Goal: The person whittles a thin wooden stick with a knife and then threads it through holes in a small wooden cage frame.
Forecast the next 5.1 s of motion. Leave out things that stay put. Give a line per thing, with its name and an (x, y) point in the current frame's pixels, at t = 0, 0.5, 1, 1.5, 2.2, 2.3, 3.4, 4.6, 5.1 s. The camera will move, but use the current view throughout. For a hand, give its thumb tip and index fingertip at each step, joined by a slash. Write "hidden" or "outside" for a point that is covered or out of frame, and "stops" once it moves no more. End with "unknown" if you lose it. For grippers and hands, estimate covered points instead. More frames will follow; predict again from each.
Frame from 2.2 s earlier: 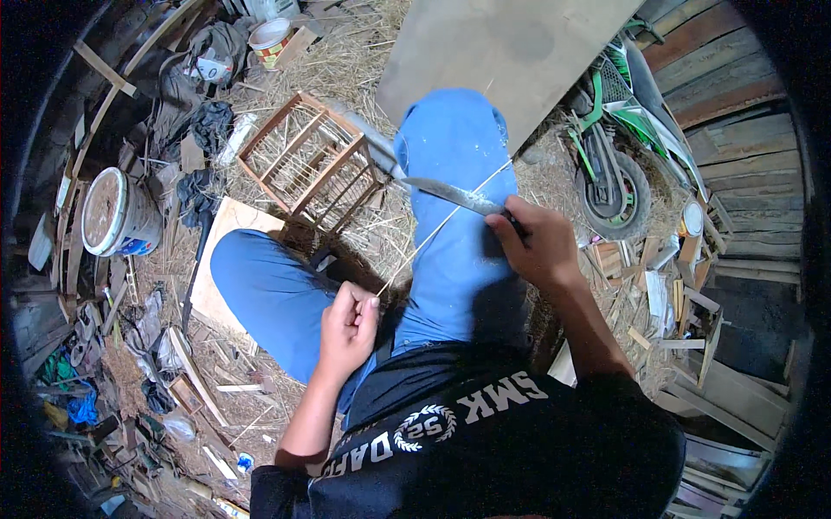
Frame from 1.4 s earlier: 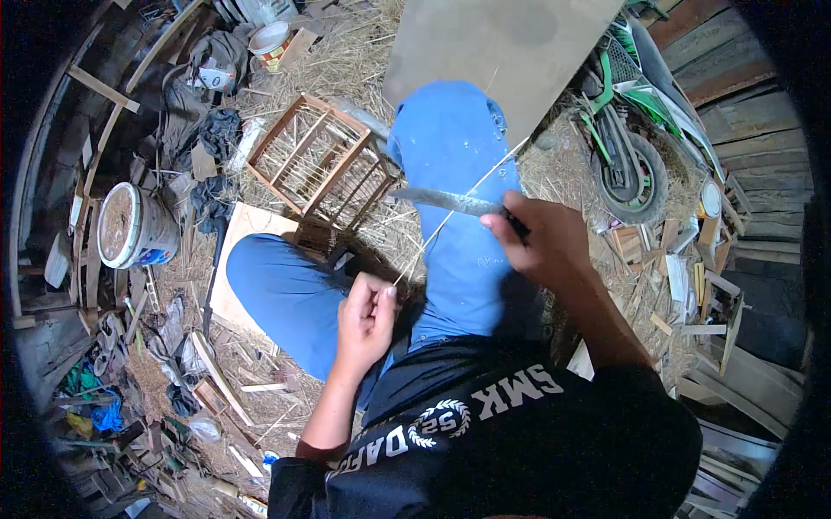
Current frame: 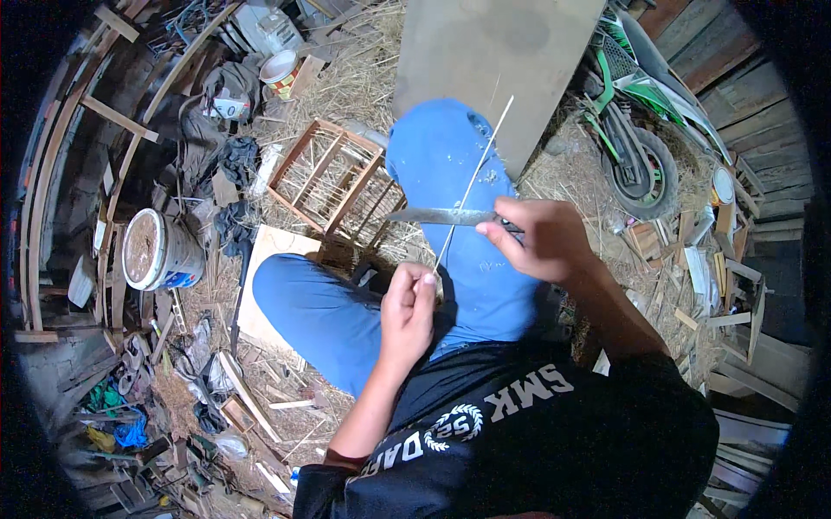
thin wooden stick: (473, 179) (478, 180) (459, 199) (464, 181) (456, 224) (467, 201) (226, 307) (254, 213) (248, 156)
small knife with dark handle: (461, 217) (463, 217) (461, 221) (464, 212) (474, 207) (472, 208) (272, 234) (274, 282) (274, 282)
left hand: (429, 276)/(430, 284) (429, 267)/(434, 271) (413, 288)/(417, 289) (427, 274)/(431, 277) (413, 300)/(417, 302) (423, 288)/(427, 291) (292, 375)/(299, 375) (290, 292)/(293, 289) (289, 236)/(294, 237)
right hand: (484, 231)/(515, 228) (485, 233)/(518, 230) (481, 237)/(512, 231) (488, 231)/(518, 226) (493, 225)/(524, 225) (493, 226)/(524, 223) (290, 238)/(298, 227) (223, 162)/(218, 152) (221, 117)/(214, 108)

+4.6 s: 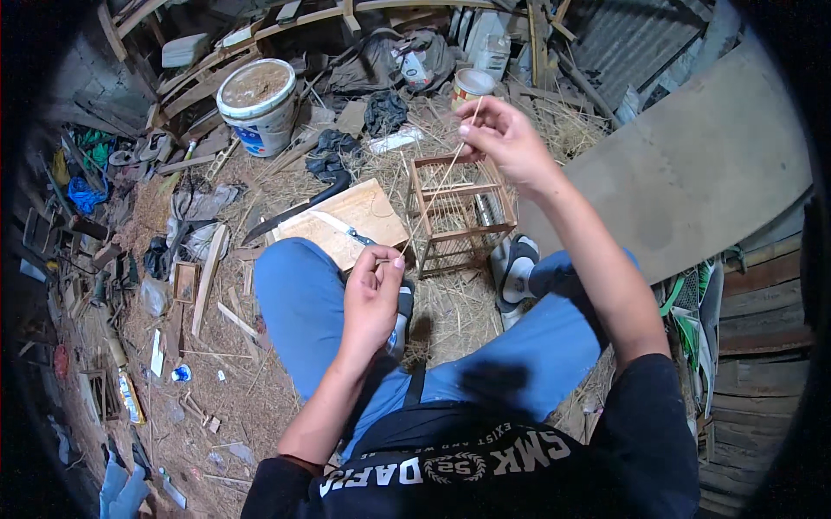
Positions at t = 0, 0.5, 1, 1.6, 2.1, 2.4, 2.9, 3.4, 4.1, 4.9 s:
thin wooden stick: (440, 184) (476, 146) (497, 117) (453, 144) (455, 171) (505, 199) (546, 231) (596, 196) (669, 140) (635, 252)
small wooden cage frame: (461, 210) (461, 210) (461, 210) (461, 210) (461, 210) (461, 210) (464, 205) (479, 202) (497, 123) (471, 212)
left hand: (399, 260)/(401, 260) (443, 225)/(444, 229) (467, 185)/(467, 191) (438, 163)/(434, 167) (410, 196)/(407, 201) (421, 213)/(410, 213) (423, 204)/(422, 202) (445, 185)/(446, 199) (508, 91)/(512, 100) (458, 52)/(506, 93)
right hand: (459, 128)/(457, 116) (488, 101)/(484, 86) (492, 122)/(489, 118) (468, 153)/(472, 141) (493, 147)/(498, 147) (504, 166)/(502, 165) (534, 179)/(526, 175) (543, 165)/(538, 168) (628, 140)/(619, 139) (599, 166)/(588, 169)

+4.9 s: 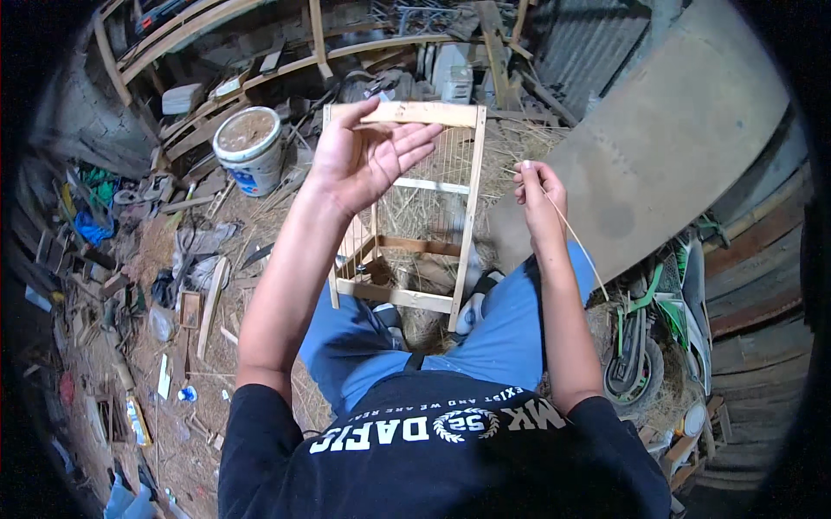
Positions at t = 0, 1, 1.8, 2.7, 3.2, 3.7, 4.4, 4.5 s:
thin wooden stick: (571, 231) (517, 151) (509, 176) (552, 184) (579, 232) (656, 266) (623, 350) (612, 335)
small wooden cage frame: (405, 211) (346, 124) (378, 157) (427, 137) (449, 146) (447, 165) (421, 192) (424, 191)
left hand: (377, 98)/(423, 119) (262, 93)/(270, 121) (356, 61)/(321, 89) (382, 237)/(327, 189) (371, 195)/(306, 165) (370, 237)/(310, 230) (332, 317)/(281, 271) (335, 316)/(285, 268)
right hand: (522, 162)/(516, 168) (453, 97)/(440, 100) (433, 157)/(437, 136) (510, 119)/(519, 129) (554, 183)/(558, 165) (585, 249)/(575, 244) (521, 277)/(532, 268) (523, 277)/(532, 270)

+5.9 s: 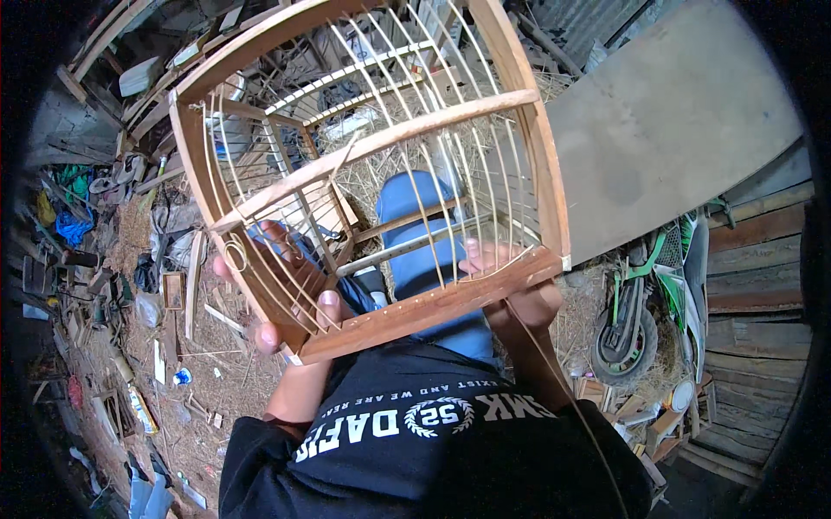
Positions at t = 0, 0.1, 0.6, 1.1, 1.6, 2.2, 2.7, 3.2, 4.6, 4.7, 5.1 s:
thin wooden stick: (556, 372) (553, 351) (593, 152) (511, 137) (539, 135) (594, 112) (577, 110) (601, 69) (656, 250) (656, 240) (655, 205)
small wooden cage frame: (377, 175) (385, 171) (416, 100) (431, 120) (435, 120) (442, 113) (446, 120) (436, 150) (445, 164) (448, 168) (461, 174)
left hand: (294, 326)/(223, 255) (298, 320)/(224, 248) (344, 187)/(274, 143) (352, 174)/(327, 93) (363, 168)/(341, 87) (365, 169)/(358, 88) (375, 169)/(375, 87) (366, 180)/(354, 113) (349, 198)/(333, 123) (348, 210)/(331, 132) (383, 221)/(344, 180)
right hand: (499, 253)/(476, 252) (480, 265)/(477, 250) (498, 188)/(498, 178) (486, 191)/(486, 181) (492, 190)/(491, 182) (492, 192)/(491, 186) (526, 168)/(530, 169) (596, 87)/(586, 89) (565, 242)/(563, 235) (549, 241)/(545, 235) (543, 239)/(540, 247)

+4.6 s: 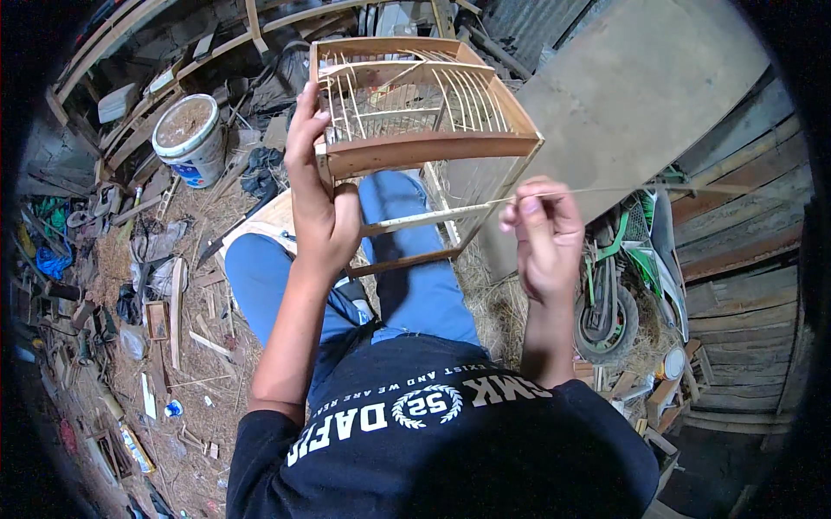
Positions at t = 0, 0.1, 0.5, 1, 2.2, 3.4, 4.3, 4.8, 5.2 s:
thin wooden stick: (604, 189) (603, 183) (598, 159) (570, 159) (574, 133) (569, 125) (611, 131) (546, 110) (488, 122)
small wooden cage frame: (418, 143) (420, 146) (431, 143) (434, 145) (437, 140) (438, 140) (378, 115) (352, 123) (347, 125)
left hand: (338, 182)/(331, 111) (338, 192)/(331, 116) (372, 189)/(346, 146) (391, 188)/(363, 145) (374, 197)/(368, 136) (384, 198)/(391, 128) (279, 154)/(242, 74) (290, 117)/(254, 74) (336, 105)/(331, 71)
right hand: (525, 197)/(522, 192) (511, 199)/(507, 196) (508, 204)/(506, 212) (490, 216)/(495, 209) (484, 216)/(483, 207) (555, 169)/(557, 163) (671, 141)/(662, 131) (589, 113)/(581, 108) (516, 124)/(503, 121)

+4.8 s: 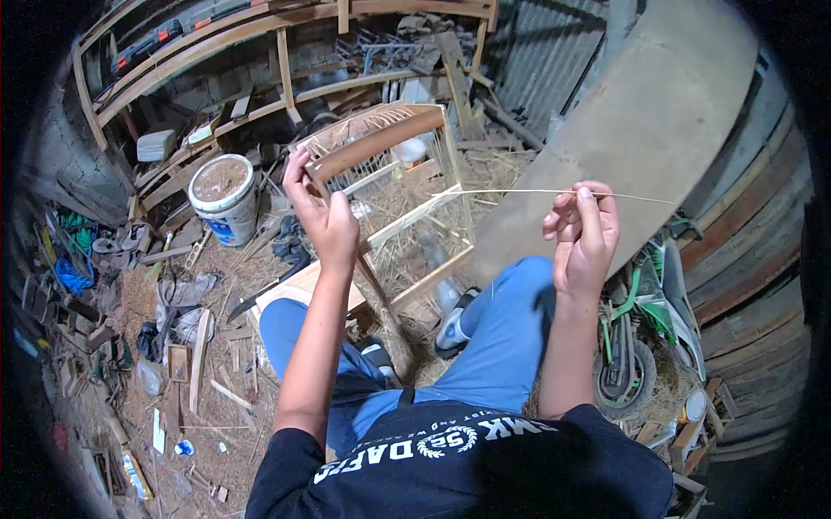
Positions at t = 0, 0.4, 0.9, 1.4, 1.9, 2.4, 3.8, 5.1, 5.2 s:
thin wooden stick: (552, 192) (505, 202) (484, 219) (448, 213) (334, 256) (276, 311) (476, 305) (469, 323) (464, 322)
small knife with dark handle: (321, 298) (321, 298) (321, 298) (321, 298) (321, 298) (320, 301) (510, 301) stops
small wooden cage frame: (387, 204) (379, 202) (398, 223) (394, 243) (392, 249) stops
left hand: (336, 196)/(307, 154) (370, 184)/(367, 153) (374, 224)/(377, 198) (377, 256)/(377, 246) (291, 245)/(305, 243) (266, 285)/(271, 277) (473, 310)/(473, 319) (459, 328)/(457, 334) (454, 329)/(453, 335)
right hand: (586, 190)/(580, 187) (528, 202)/(518, 200) (499, 215)/(484, 217) (466, 220)/(463, 216) (373, 279)/(369, 264) (337, 315)/(341, 303) (526, 324)/(529, 331) (512, 329)/(525, 332) (514, 329)/(526, 332)

